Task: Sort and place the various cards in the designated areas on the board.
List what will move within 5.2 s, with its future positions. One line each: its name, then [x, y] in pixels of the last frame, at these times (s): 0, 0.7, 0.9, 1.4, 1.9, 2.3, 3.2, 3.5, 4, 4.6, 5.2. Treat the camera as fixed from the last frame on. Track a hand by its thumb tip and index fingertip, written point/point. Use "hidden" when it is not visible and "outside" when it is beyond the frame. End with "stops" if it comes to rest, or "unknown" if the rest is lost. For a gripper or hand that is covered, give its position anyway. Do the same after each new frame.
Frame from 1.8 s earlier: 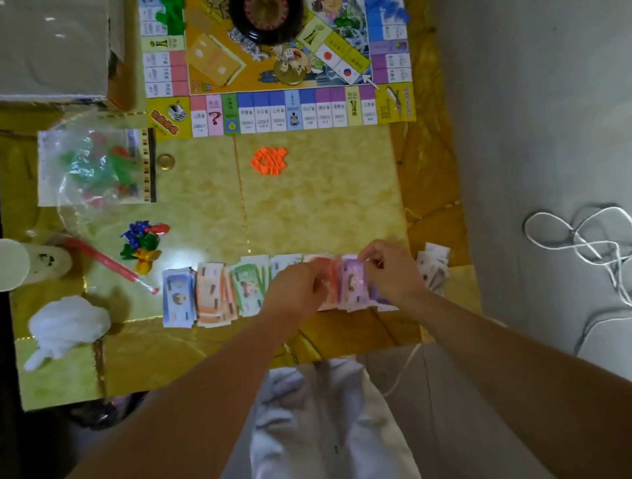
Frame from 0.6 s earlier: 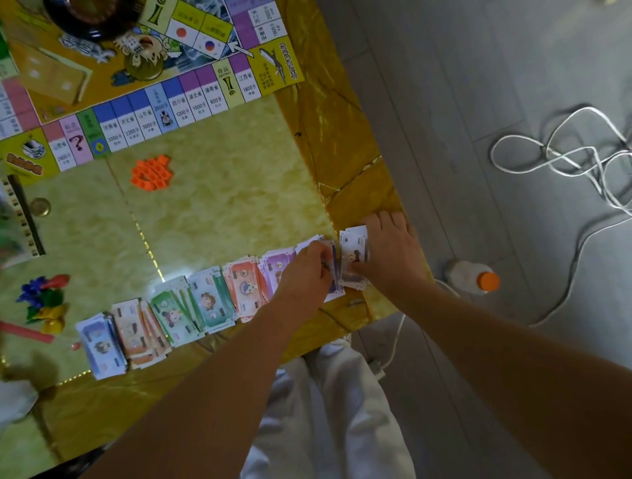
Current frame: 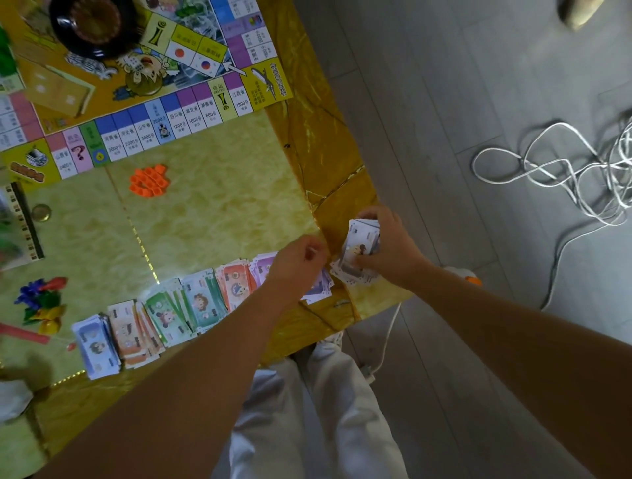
stack of grey play money: [358, 252] [237, 224] [207, 224] [93, 198] [81, 188] [89, 166] [121, 131] [155, 92] [177, 18] outside outside
grey play banknote: hidden hidden hidden hidden hidden hidden [174, 154] [210, 122] [250, 34] [250, 28] [250, 28]
left hand: [321, 250]/[325, 248] [254, 232]/[259, 238] [224, 228]/[234, 233] [129, 197]/[153, 190] [123, 185]/[125, 188] [119, 165]/[136, 169] [159, 141]/[162, 141] [183, 115]/[193, 112] [206, 46]/[202, 41] [182, 28]/[185, 32] outside
right hand: [354, 259]/[360, 218] [249, 214]/[243, 234] [226, 224]/[230, 238] [122, 189]/[150, 185] [153, 201]/[144, 208] [147, 181]/[160, 186] [168, 157]/[189, 164] [214, 124]/[224, 135] [256, 36]/[262, 29] [187, 25]/[190, 34] outside

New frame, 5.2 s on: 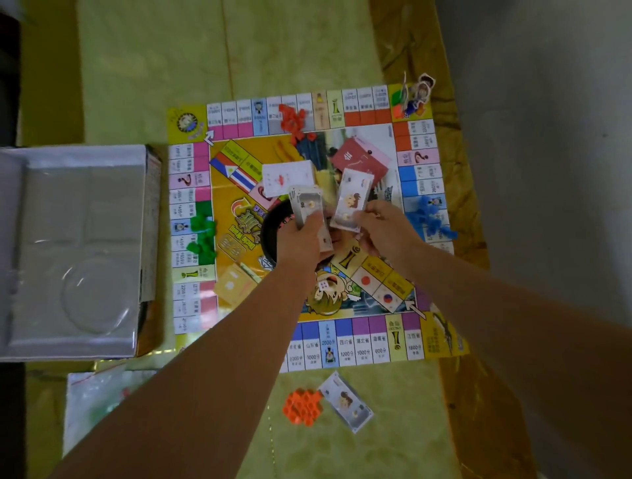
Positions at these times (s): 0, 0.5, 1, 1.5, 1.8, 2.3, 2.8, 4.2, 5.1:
stack of grey play money: [310, 212] [288, 169] [272, 185] [201, 264] [180, 286] [288, 338] [345, 412] [367, 343] [374, 263]
grey play banknote: [352, 201] [331, 139] [331, 130] stops
left hand: [321, 213]/[331, 215] [300, 169]/[301, 173] [284, 178]/[285, 186] [198, 265]/[216, 260] [183, 287]/[199, 280] [295, 347]/[305, 350] [346, 428]/[361, 437] [363, 367]/[371, 365] [322, 318]/[328, 331]
right hand: [354, 215]/[352, 216] [341, 153]/[337, 151] [288, 199]/[293, 196] [235, 242]/[243, 240] [225, 265]/[231, 238] [271, 389]/[272, 288] [338, 420]/[336, 372] [374, 352]/[370, 353] [387, 263]/[395, 247]

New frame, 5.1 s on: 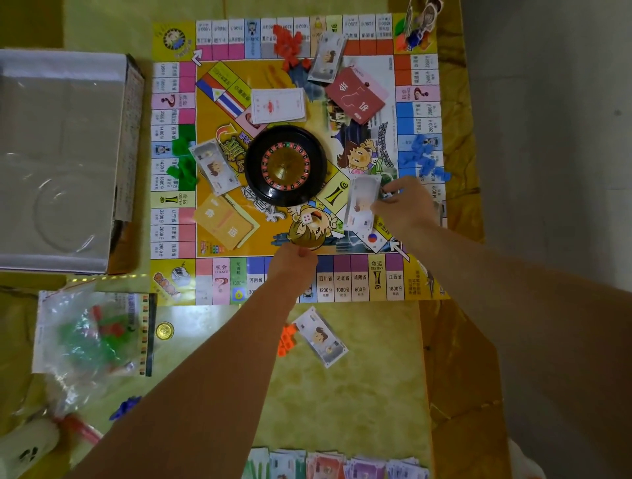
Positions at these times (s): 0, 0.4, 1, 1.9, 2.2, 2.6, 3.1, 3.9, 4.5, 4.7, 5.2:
stack of blue-violet play money: [407, 469] [407, 469] [407, 469] [407, 469] [396, 455] [395, 466] [406, 470] [347, 438] [359, 372] [359, 342] [349, 310]
blue-violet play banknote: hidden hidden hidden hidden hidden hidden hidden hidden [396, 378] [415, 345] [399, 305]
left hand: [304, 256]/[308, 266] [303, 255]/[307, 267] [300, 256]/[311, 268] outside outside/[368, 475] outside/[365, 473] outside [343, 473]/outside [369, 395]/[388, 411] [371, 364]/[378, 365] [365, 325]/[377, 325]
right hand: [375, 201]/[385, 186] [377, 205]/[380, 196] [372, 213]/[360, 200] [389, 477]/[391, 459] outside/[406, 451] outside/[408, 462] outside/[412, 453] outside [388, 391]/[383, 377] [409, 345]/[398, 342] [409, 319]/[407, 326]

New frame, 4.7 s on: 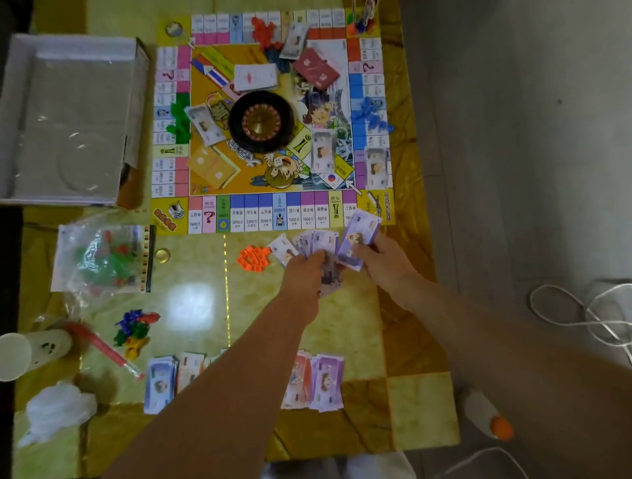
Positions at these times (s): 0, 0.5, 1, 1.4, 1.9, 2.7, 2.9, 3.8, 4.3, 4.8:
stack of blue-violet play money: [321, 257] [314, 234] [304, 240] [251, 260] [251, 259] [252, 264] [259, 259] [304, 221] [322, 200] [331, 190]
blue-violet play banknote: [357, 239] [348, 217] [348, 221] [299, 252] [302, 244] [295, 254] [300, 263] stops
blue-violet play banknote: hidden hidden hidden hidden hidden hidden hidden [338, 210] [388, 170] [385, 162]
left hand: [324, 255]/[331, 260] [322, 231]/[330, 230] [305, 232]/[319, 229] [253, 258]/[262, 256] [249, 254]/[261, 247] [252, 257]/[253, 257] [263, 252]/[261, 252] [311, 214]/[310, 221] [334, 186]/[324, 197] [341, 173]/[334, 182]
right hand: [353, 239]/[346, 241] [356, 225]/[355, 233] [354, 229]/[353, 230] [309, 259]/[308, 260] [312, 248]/[309, 248] [309, 256]/[313, 247] [280, 248]/[287, 245] [342, 216]/[342, 224] [396, 181]/[392, 179] [390, 174]/[400, 167]

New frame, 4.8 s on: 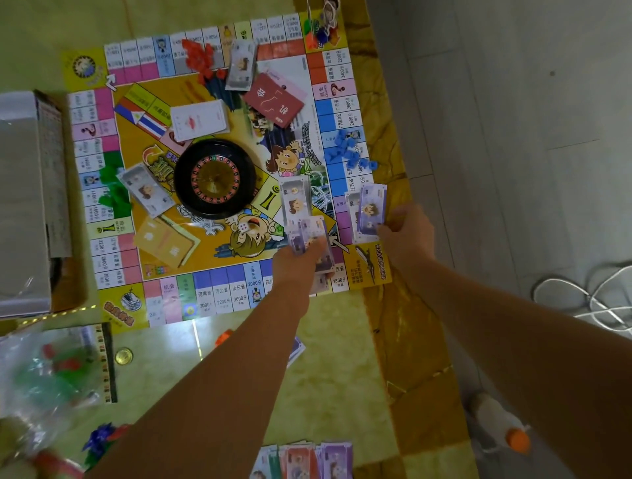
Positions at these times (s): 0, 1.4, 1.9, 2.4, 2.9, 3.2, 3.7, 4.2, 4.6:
stack of blue-violet play money: [312, 245] [214, 130] [193, 123] [180, 147] [112, 227] [133, 243] [203, 288] [267, 345] [281, 323]
blue-violet play banknote: hidden [278, 105] [238, 63] stops
left hand: [321, 237]/[314, 250] [218, 123]/[230, 124] [194, 111]/[196, 113] [171, 133]/[189, 143] [108, 226]/[124, 214] [135, 241]/[149, 233] [203, 291]/[213, 294] [264, 364]/[275, 368] [276, 352]/[291, 359]
right hand: [379, 224]/[390, 214] [290, 118]/[288, 137] [245, 89]/[240, 94] [189, 141]/[197, 149] [154, 181]/[160, 190] [136, 241]/[125, 184] [191, 339]/[179, 250] [276, 335]/[271, 321] [291, 339]/[291, 334]

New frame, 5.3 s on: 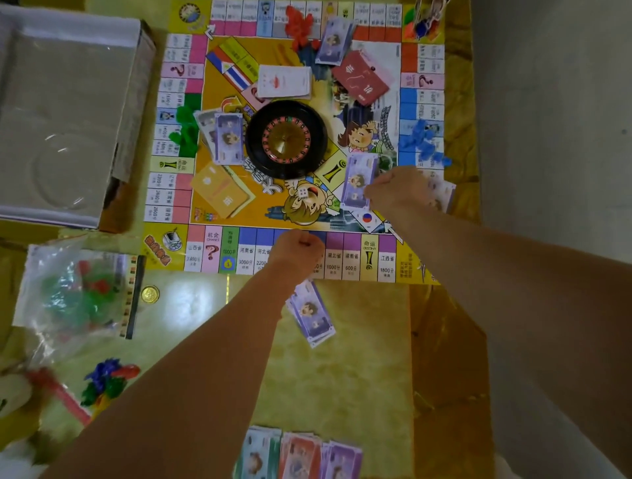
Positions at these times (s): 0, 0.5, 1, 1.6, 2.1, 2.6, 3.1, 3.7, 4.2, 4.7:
stack of pink-purple play money: [342, 462] [342, 462] [342, 462] [334, 460] [331, 468] [346, 463] [379, 405] [377, 377] [293, 358] [273, 334]
pink-purple play banknote: hidden hidden hidden hidden hidden hidden hidden [392, 377] [348, 326] [321, 311]
left hand: [318, 244]/[322, 254] [307, 247]/[319, 245] [323, 259]/[333, 266] [299, 465]/[313, 448] [300, 467]/[314, 456] [310, 476]/[322, 451] [385, 427]/[381, 422] [394, 386]/[410, 384] [294, 365]/[311, 356] [278, 336]/[287, 332]
right hand: [366, 184]/[374, 187] [357, 198]/[350, 182] [350, 291]/[342, 288] outside/[344, 434] outside/[346, 472] outside/[355, 444] [402, 426]/[403, 399] [399, 386]/[399, 374] [358, 327]/[353, 322] [326, 311]/[328, 302]

